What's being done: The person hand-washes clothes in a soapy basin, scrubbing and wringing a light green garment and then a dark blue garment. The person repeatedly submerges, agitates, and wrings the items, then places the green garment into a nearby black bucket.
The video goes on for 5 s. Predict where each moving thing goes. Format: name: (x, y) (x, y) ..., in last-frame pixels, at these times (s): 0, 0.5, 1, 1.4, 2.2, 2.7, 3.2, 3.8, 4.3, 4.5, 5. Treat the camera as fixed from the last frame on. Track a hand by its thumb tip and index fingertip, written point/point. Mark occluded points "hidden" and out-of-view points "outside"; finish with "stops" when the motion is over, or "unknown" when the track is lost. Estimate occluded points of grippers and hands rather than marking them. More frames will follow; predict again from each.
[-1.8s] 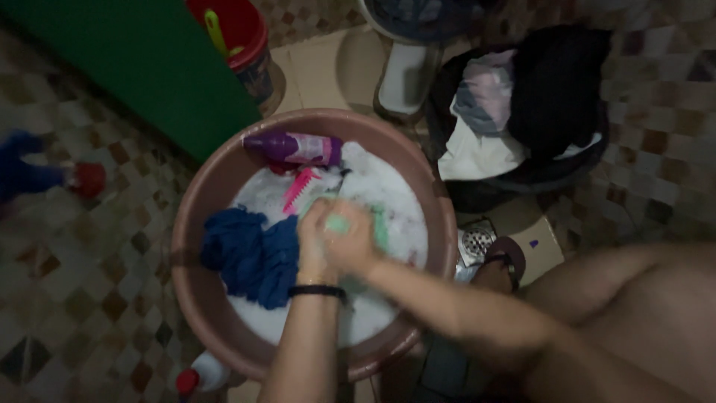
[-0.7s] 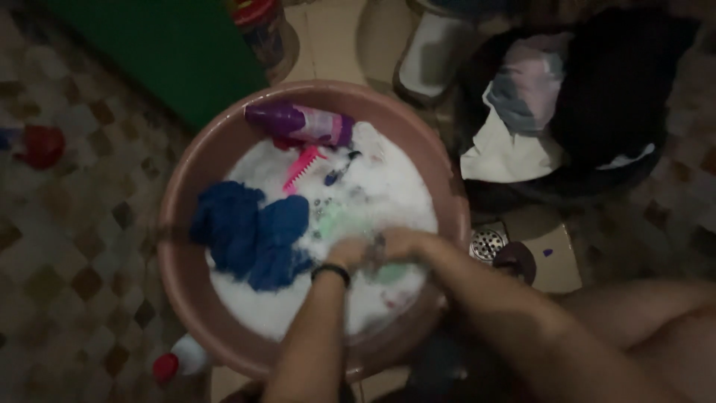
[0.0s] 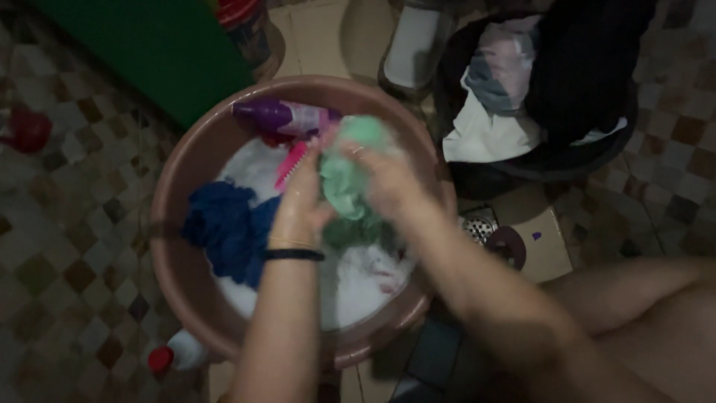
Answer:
light green garment: (352, 188) (351, 191) (354, 160) (352, 128) (310, 174) (321, 201) (347, 203) (338, 231) (338, 234) (339, 237) (354, 224)
left hand: (312, 141)/(339, 139) (335, 171)/(337, 180) (261, 99)/(346, 89) (85, 136)/(240, 109) (256, 122)/(280, 111) (312, 154)/(326, 163) (332, 172)/(343, 174) (292, 212)/(294, 212) (306, 256)/(298, 226) (308, 258)/(299, 236) (327, 221)/(320, 212)
right hand: (349, 152)/(338, 137) (341, 188)/(349, 197) (394, 108)/(364, 109) outside (340, 212)/(342, 196) (303, 217)/(312, 198) (348, 165)/(360, 166) (382, 220)/(376, 211) (376, 257)/(381, 225) (374, 227)/(378, 223) (409, 131)/(394, 145)

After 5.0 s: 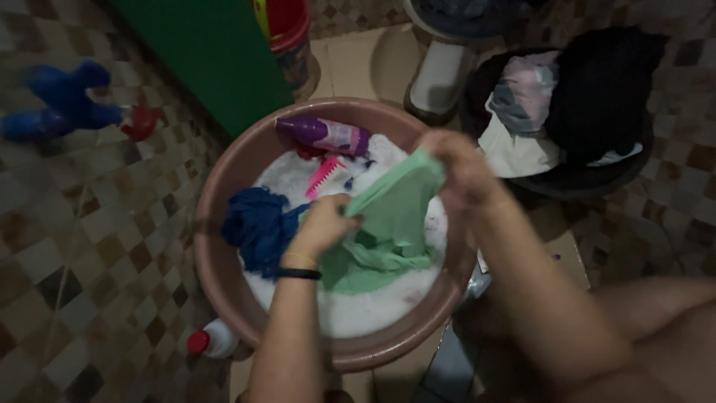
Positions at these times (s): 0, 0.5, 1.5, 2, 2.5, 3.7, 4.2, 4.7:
light green garment: (383, 224) (375, 241) (364, 202) (366, 220) (388, 206) (340, 168) (354, 186) (365, 141)
left hand: (356, 222)/(350, 214) (349, 191)/(359, 203) (328, 203)/(343, 197) (337, 195)/(345, 199) (352, 162)/(356, 158) (300, 25)/(301, 59) (336, 38)/(345, 64) (235, 9)/(258, 33)
right hand: (438, 142)/(424, 153) (313, 261)/(312, 240) (334, 197)/(337, 188) (329, 226)/(332, 220) (384, 148)/(377, 153) (340, 51)/(318, 72) (344, 75)/(312, 75) (459, 25)/(448, 44)

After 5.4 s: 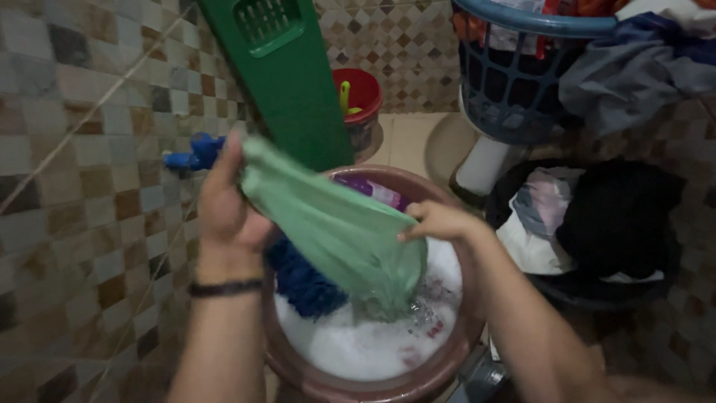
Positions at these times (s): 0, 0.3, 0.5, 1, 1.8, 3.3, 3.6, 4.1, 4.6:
light green garment: (345, 229) (389, 261) (388, 269) (394, 262) (396, 276) (399, 259) (375, 216) (403, 260) (396, 232)
left hand: (233, 137)/(283, 130) (365, 203)/(372, 207) (386, 217)/(392, 217) (405, 230)/(406, 224) (389, 215)/(392, 218) (419, 212)/(412, 219) (305, 142)/(315, 142) (405, 212)/(407, 215) (378, 178)/(392, 185)
right hand: (400, 241)/(405, 230) (337, 233)/(340, 226) (385, 204)/(391, 205) (398, 185)/(402, 205) (399, 203)/(397, 209) (403, 203)/(398, 216) (441, 218)/(418, 206) (412, 193)/(412, 201) (446, 214)/(430, 215)

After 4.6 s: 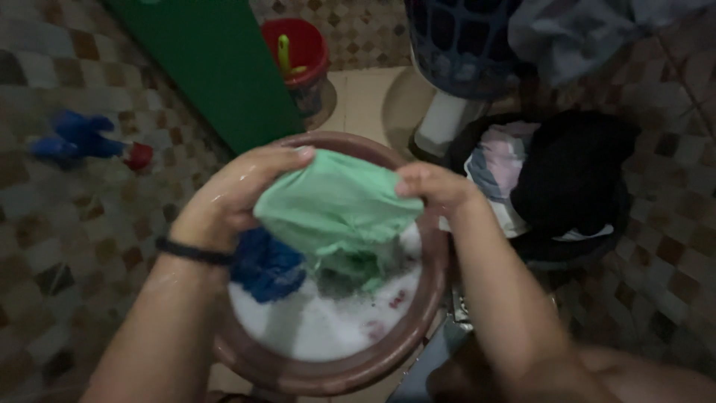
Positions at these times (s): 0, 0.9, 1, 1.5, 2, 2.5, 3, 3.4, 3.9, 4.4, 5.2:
light green garment: (339, 213) (343, 233) (348, 240) (327, 225) (302, 249) (319, 226) (302, 193) (331, 243) (311, 200) (345, 225) (350, 217)
left hand: (306, 154)/(326, 161) (327, 170)/(336, 172) (328, 174)/(336, 175) (310, 160)/(315, 172) (291, 180)/(308, 183) (327, 174)/(317, 166) (221, 135)/(242, 135) (329, 180)/(335, 185) (288, 134)/(296, 137) (315, 185)/(334, 187) (345, 205)/(350, 186)
right hand: (395, 188)/(380, 189) (289, 189)/(289, 186) (291, 187)/(299, 183) (340, 149)/(335, 168) (307, 176)/(301, 173) (323, 148)/(321, 154) (394, 168)/(372, 160) (333, 147)/(334, 162) (321, 227)/(323, 219) (296, 202)/(292, 201) (327, 162)/(332, 139)

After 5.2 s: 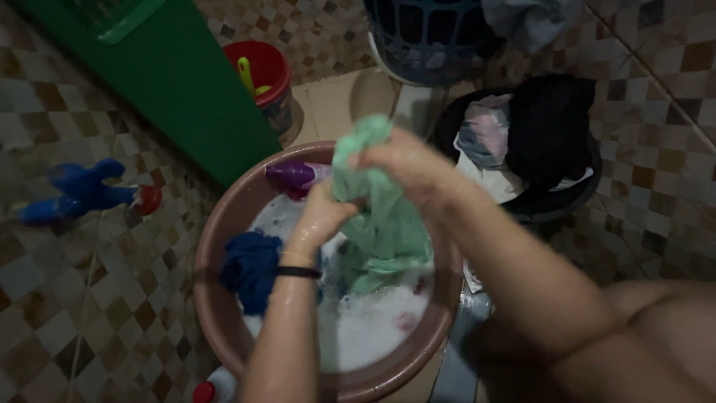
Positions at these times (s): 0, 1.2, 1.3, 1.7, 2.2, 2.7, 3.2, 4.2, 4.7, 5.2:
light green garment: (378, 213) (370, 221) (363, 225) (374, 219) (365, 236) (376, 203) (353, 210) (336, 225) (342, 214) (369, 229)
left hand: (365, 203)/(365, 185) (333, 181)/(358, 184) (343, 191)/(359, 191) (340, 174)/(367, 173) (321, 218)/(300, 221) (335, 226)/(312, 219) (261, 183)/(264, 181) (322, 172)/(326, 175) (323, 195)/(340, 194) (354, 191)/(367, 196)
right hand: (356, 161)/(350, 139) (336, 202)/(334, 201) (337, 205)/(342, 203) (399, 172)/(394, 185) (391, 157)/(382, 145) (437, 84)/(434, 83) (440, 142)/(437, 142) (342, 225)/(338, 210) (333, 212)/(332, 188) (370, 195)/(380, 195)

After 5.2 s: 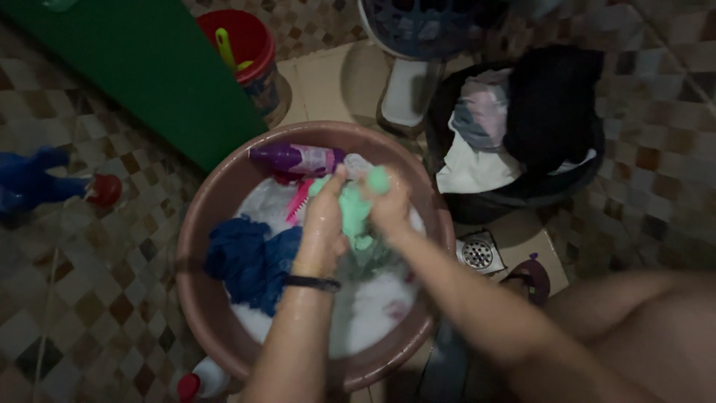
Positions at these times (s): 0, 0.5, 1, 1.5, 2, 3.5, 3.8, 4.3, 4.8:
light green garment: (356, 218) (354, 238) (353, 235) (358, 186) (329, 219) (342, 187) (356, 202) (397, 193) (495, 114)
left hand: (339, 177)/(353, 183) (354, 272)/(344, 266) (354, 283)/(349, 288) (363, 130)/(362, 122) (310, 208)/(336, 208) (334, 184)/(326, 190) (391, 221)/(379, 215) (390, 190)/(391, 192) (492, 137)/(482, 141)
right hand: (357, 181)/(367, 180) (353, 274)/(351, 234) (369, 295)/(368, 266) (350, 219)/(350, 212) (320, 222)/(314, 206) (347, 159)/(333, 165) (320, 210)/(326, 207) (361, 164)/(377, 154) (472, 88)/(496, 46)

